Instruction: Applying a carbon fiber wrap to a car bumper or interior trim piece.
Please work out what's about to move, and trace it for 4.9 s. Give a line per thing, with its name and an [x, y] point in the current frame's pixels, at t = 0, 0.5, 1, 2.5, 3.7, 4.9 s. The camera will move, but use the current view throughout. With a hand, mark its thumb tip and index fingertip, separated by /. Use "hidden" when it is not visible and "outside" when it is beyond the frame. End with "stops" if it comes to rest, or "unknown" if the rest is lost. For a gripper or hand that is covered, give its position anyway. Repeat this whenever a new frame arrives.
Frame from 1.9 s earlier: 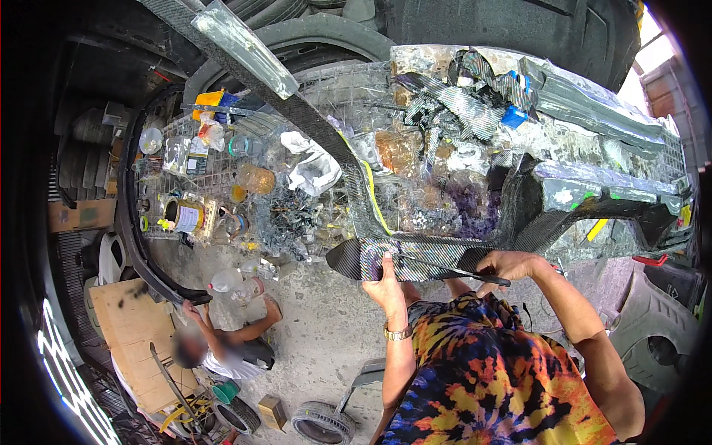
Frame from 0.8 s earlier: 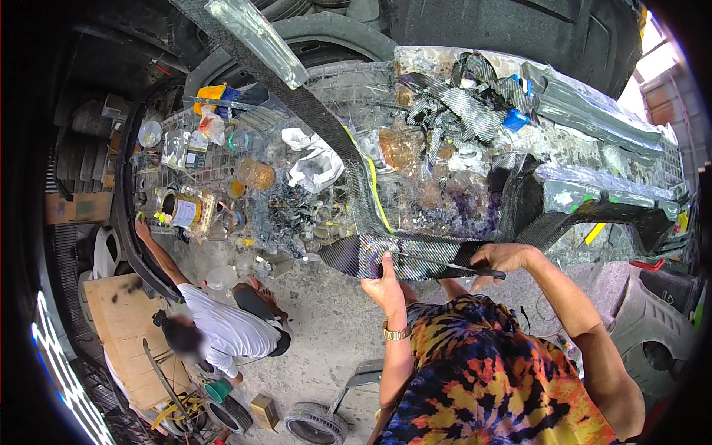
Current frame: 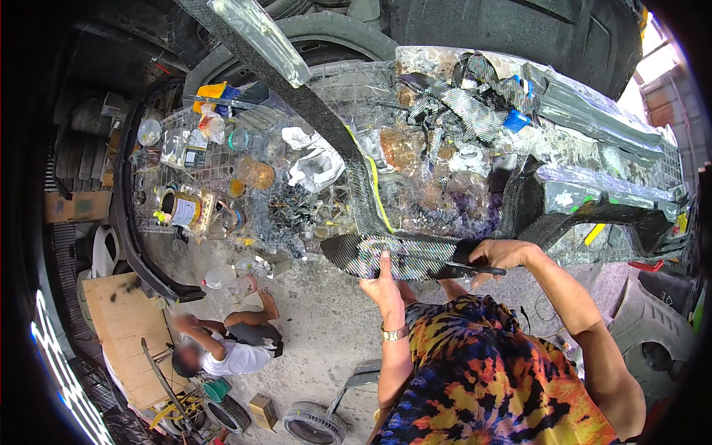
black-handled scissors: [456, 265] [457, 266] [482, 289] [463, 258] [449, 271] [436, 304]
carbon fiber fabric strip: [403, 257] [406, 256] [418, 257] [423, 256] [429, 257] [425, 261]
left hand: [386, 253]/[381, 250] [386, 251]/[381, 249] [375, 303]/[358, 292] [382, 265]/[386, 249] [387, 260]/[390, 245] [374, 271]/[380, 251]
right hand: [473, 287]/[477, 276] [473, 290]/[479, 281] [493, 319]/[503, 308] [451, 291]/[471, 284] [440, 305]/[454, 294] [427, 338]/[444, 327]

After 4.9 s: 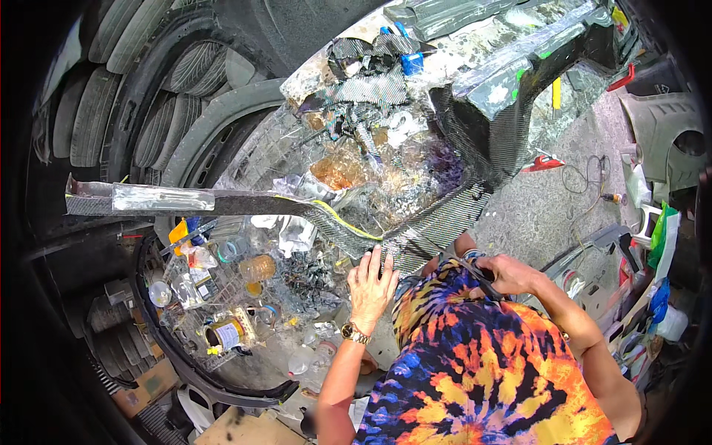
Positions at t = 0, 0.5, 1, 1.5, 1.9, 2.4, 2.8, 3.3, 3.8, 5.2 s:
black-handled scissors: [463, 265] [473, 277] [475, 270] [467, 263] [488, 255] [473, 264] [475, 274] [474, 276] [456, 323] [479, 294]
carbon fiber fabric strip: [428, 236] [429, 229] [420, 239] [401, 249] [431, 231] [412, 244] [402, 247] [426, 231] [416, 238] [436, 215]
left hand: [395, 274]/[387, 256] [396, 258]/[391, 242] [346, 289]/[350, 290] [365, 278]/[364, 277] [430, 259]/[424, 256] [404, 266]/[392, 262] [371, 278]/[372, 284] [404, 275]/[387, 250] [387, 282]/[370, 253] [420, 268]/[415, 236]
right hand: [473, 299]/[486, 277] [478, 298]/[476, 296] [475, 294]/[477, 282] [477, 297]/[476, 285] [492, 289]/[491, 279] [478, 299]/[481, 290] [478, 303]/[480, 290] [481, 307]/[484, 294] [452, 342]/[457, 328] [485, 323]/[484, 316]

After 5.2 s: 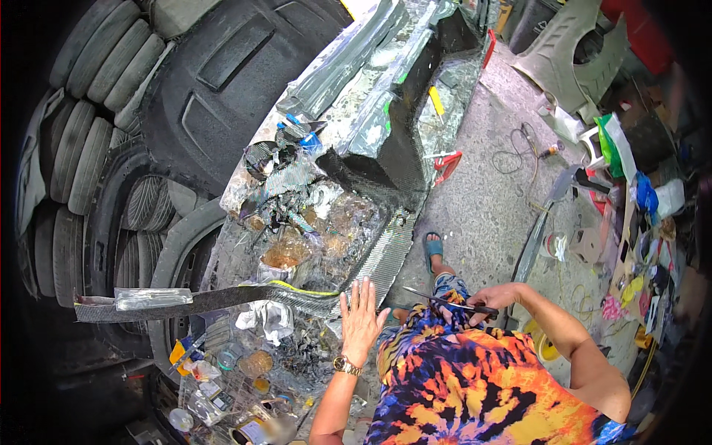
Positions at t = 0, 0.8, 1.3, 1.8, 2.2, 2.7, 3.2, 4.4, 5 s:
black-handled scissors: [454, 305] [469, 203] [458, 211] [458, 206] [453, 207] [452, 207] [450, 207] [407, 188] [413, 183]
carbon fiber fabric strip: [382, 260] [377, 278] [378, 282] [380, 282] [378, 283] stops
left hand: [388, 309]/[370, 285] [438, 252]/[427, 251] [404, 248]/[407, 256] [399, 243]/[405, 248] [406, 246]/[410, 250] [408, 243]/[414, 252] [408, 242]/[414, 247] [407, 240]/[412, 238] [406, 243]/[414, 239]
right hand: [472, 326]/[471, 321] [497, 207]/[496, 199] [478, 209]/[479, 206] [479, 202]/[481, 196] [473, 205]/[474, 201] [466, 209]/[469, 200] [467, 206]/[470, 201] [422, 176]/[418, 156] [421, 172]/[425, 154]

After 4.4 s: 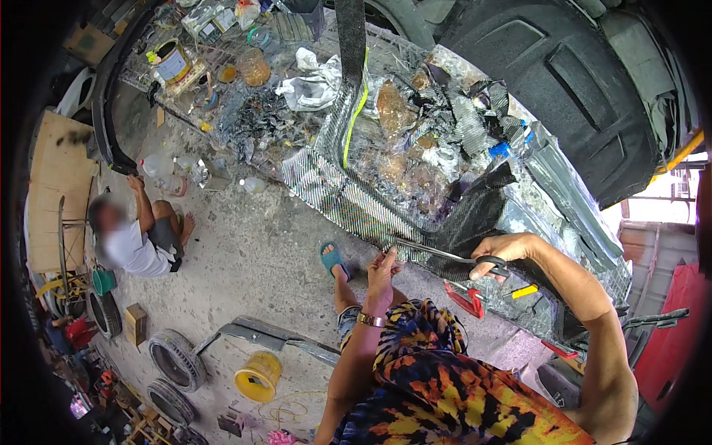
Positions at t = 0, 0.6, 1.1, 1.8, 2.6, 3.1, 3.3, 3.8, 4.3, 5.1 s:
black-handled scissors: [458, 259] [461, 266] [448, 270] [448, 274] [446, 273] [447, 273] [442, 271] stops
right hand: [472, 278]/[490, 275] [474, 277]/[488, 281] [467, 285]/[472, 286] [460, 288]/[463, 287] [461, 290]/[469, 288] [464, 289]/[461, 285] [455, 287]/[452, 282] [447, 286]/[458, 284] [448, 288]/[462, 284] [443, 288]/[452, 283]

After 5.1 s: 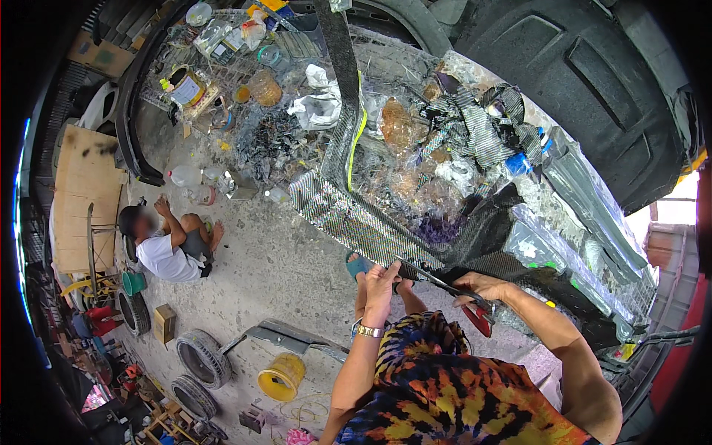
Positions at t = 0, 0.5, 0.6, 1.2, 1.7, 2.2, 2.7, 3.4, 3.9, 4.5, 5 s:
black-handled scissors: [451, 289] [450, 287] [450, 286] [450, 287] [444, 286] [441, 285] [438, 281] [432, 279] [432, 279] [430, 274] [426, 271]
left hand: [398, 262]/[396, 268] [395, 262]/[393, 266] [387, 255]/[379, 270] [390, 256]/[387, 260] [391, 255]/[388, 267] [391, 255]/[387, 267] [381, 246]/[382, 252] [380, 248]/[380, 250] [380, 248]/[381, 252] [370, 237]/[370, 244] [371, 241]/[371, 250]
right hand: [452, 305]/[464, 299] [458, 307]/[471, 300] [460, 305]/[471, 300] [461, 307]/[467, 299] [445, 304]/[453, 298] [446, 304]/[456, 300] [450, 305]/[459, 299] [436, 299]/[445, 293] [436, 298]/[448, 292] [441, 299]/[450, 293] [436, 294]/[450, 288]

